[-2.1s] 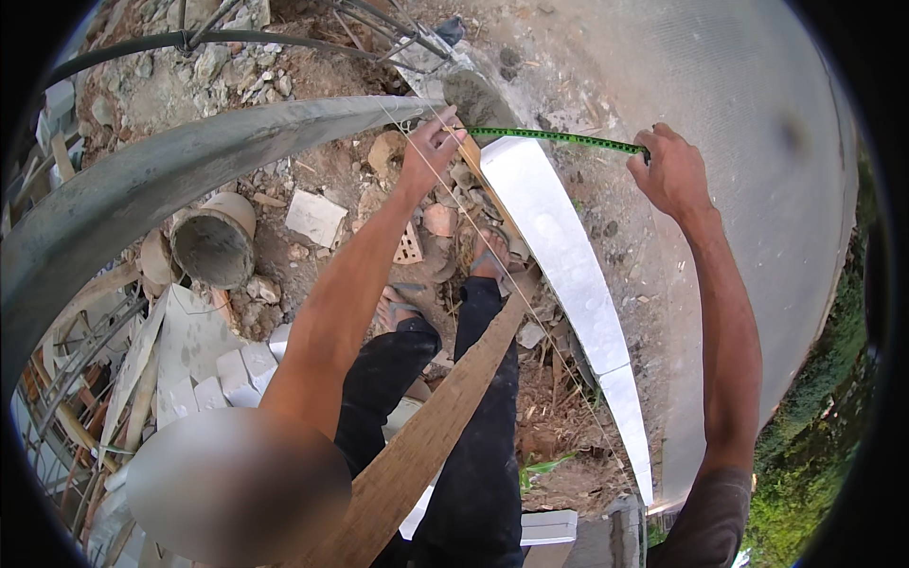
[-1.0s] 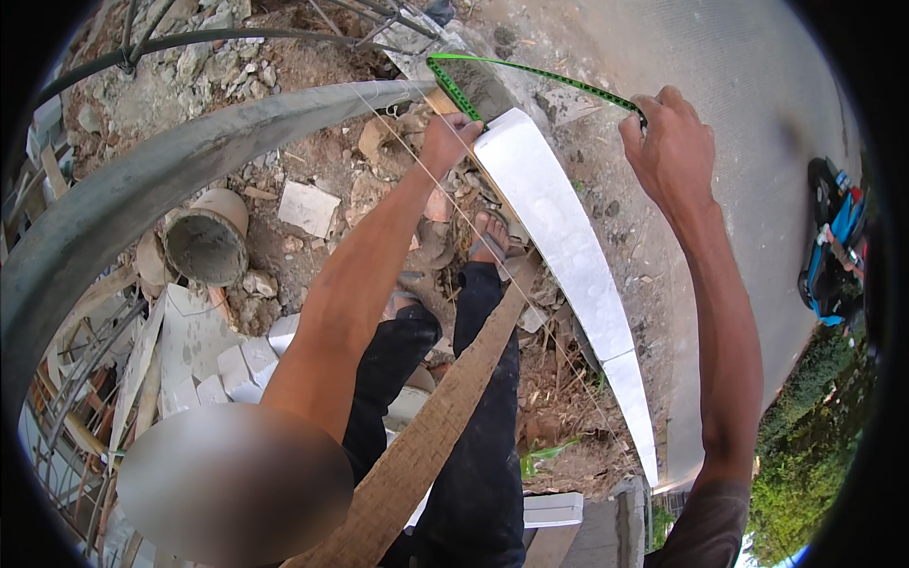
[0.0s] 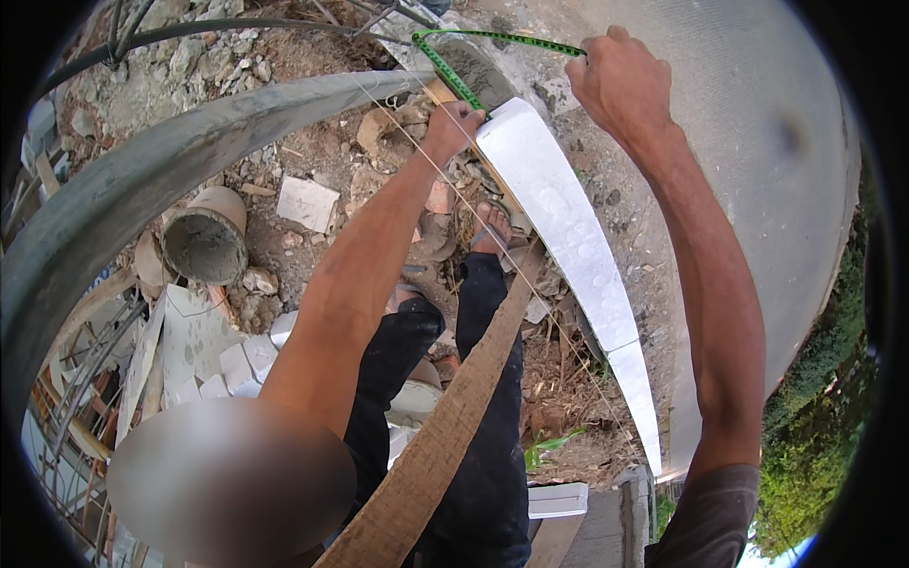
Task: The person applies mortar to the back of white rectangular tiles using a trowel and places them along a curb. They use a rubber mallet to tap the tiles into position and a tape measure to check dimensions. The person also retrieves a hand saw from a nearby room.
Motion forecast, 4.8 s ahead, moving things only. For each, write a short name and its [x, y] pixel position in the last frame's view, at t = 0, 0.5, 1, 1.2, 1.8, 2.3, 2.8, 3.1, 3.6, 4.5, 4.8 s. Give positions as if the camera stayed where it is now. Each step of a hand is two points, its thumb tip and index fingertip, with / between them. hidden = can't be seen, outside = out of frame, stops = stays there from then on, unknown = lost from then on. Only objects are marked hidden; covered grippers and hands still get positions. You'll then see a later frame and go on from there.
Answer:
green tape measure with black case: [587, 57] [587, 58] [586, 58] [588, 58] [793, 275] [694, 527] outside outside [246, 527] [223, 464] [199, 443]
left hand: [485, 115]/[476, 122] [484, 115]/[476, 123] [484, 115]/[476, 122] [483, 115]/[476, 122] [414, 205]/[405, 194] [353, 460]/[367, 428] [164, 541]/[185, 527] [172, 539]/[187, 526] [209, 505]/[219, 514] [207, 452]/[210, 451] [180, 423]/[185, 425]
right hand: [581, 59]/[599, 56] [584, 63]/[601, 60] [583, 62]/[600, 58] [586, 61]/[601, 56] [788, 268]/[786, 261] [697, 534]/[694, 521] outside outside/[325, 559] outside/[250, 560] [341, 509]/[352, 467] [207, 324]/[227, 314]

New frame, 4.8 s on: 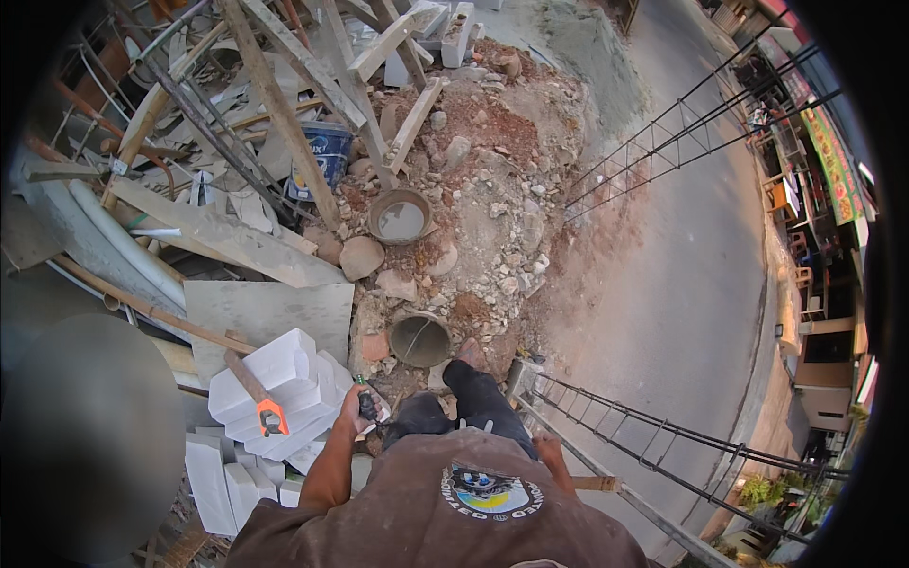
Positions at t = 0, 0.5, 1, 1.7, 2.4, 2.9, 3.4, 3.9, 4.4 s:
green tape measure with black case: [366, 406] [375, 366] [398, 236] [426, 123] [567, 101] [571, 80] [574, 62] [577, 68] [549, 92]
short white concrete block: [426, 20] [426, 20] [426, 20] [426, 20] [420, 17] [425, 15] [427, 22] [434, 13] [444, 10]
left hand: [365, 385]/[371, 391] [375, 344]/[382, 350] [393, 219]/[401, 226] [424, 114]/[428, 122] [565, 103]/[571, 102] [566, 80]/[577, 78] [564, 67]/[569, 67] [565, 67]/[570, 73] [532, 94]/[537, 96]
right hand: [533, 436]/[530, 436] [543, 355]/[540, 356] [553, 255]/[550, 258] [557, 106]/[560, 110] [423, 21]/[414, 19] [428, 21]/[421, 19] [441, 24]/[417, 28] [451, 14]/[425, 14] [464, 8]/[437, 2]

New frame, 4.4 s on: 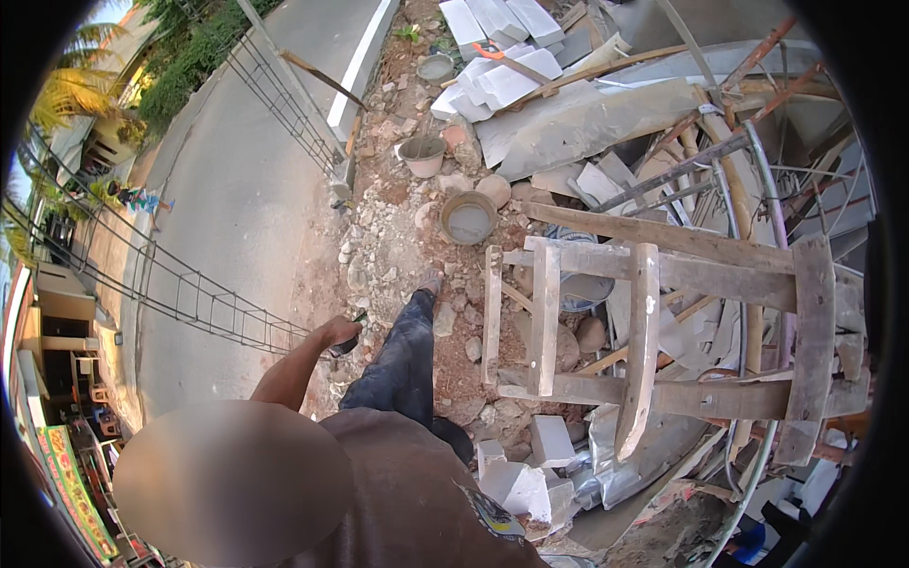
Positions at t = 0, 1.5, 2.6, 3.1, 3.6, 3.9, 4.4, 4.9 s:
green tape measure with black case: [345, 341] [314, 153] [337, 66] [338, 67] [340, 53] [339, 55] [337, 48] [366, 34]
short white concrete block: [516, 490] [463, 235] [437, 120] [445, 103] [448, 46] [436, 32] [432, 34] [429, 22]
left hand: [363, 330]/[358, 338] [322, 145]/[323, 152] [345, 61]/[344, 64] [344, 64]/[343, 67] [346, 50]/[346, 54] [343, 54]/[343, 58] [342, 49]/[343, 52] [372, 33]/[372, 37]
right hand: [492, 508]/[532, 512] [441, 245]/[486, 250] [407, 128]/[439, 137] [421, 102]/[449, 111] [440, 46]/[461, 41] [437, 32]/[445, 25] [433, 26]/[435, 27] [427, 17]/[426, 15]

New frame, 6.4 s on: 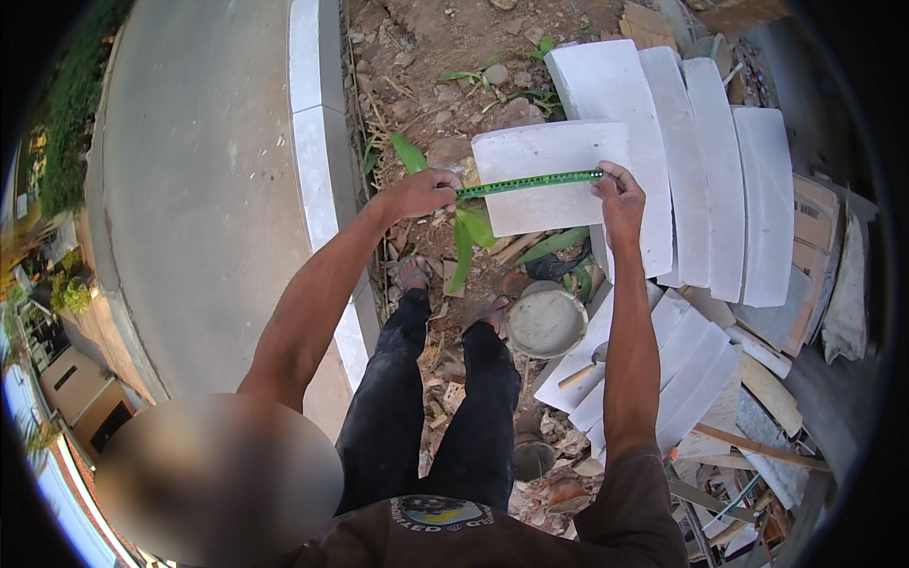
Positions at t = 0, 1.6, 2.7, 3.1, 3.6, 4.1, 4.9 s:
green tape measure with black case: [443, 197] [426, 178] [434, 170] [431, 171] [429, 170] [433, 191] [453, 228]
thin dark marking pencil: [608, 176] [600, 158] [582, 147] [578, 148] [576, 146] [576, 165] [579, 220]
left hand: [453, 201]/[456, 201] [460, 181]/[463, 177] [469, 156]/[469, 159] [469, 153]/[469, 157] [465, 152]/[462, 157] [469, 171]/[466, 176] [480, 216]/[475, 222]
right hand: [600, 177]/[600, 166] [591, 154]/[591, 136] [574, 146]/[573, 129] [573, 145]/[572, 128] [569, 144]/[571, 131] [571, 164]/[571, 151] [577, 215]/[577, 202]

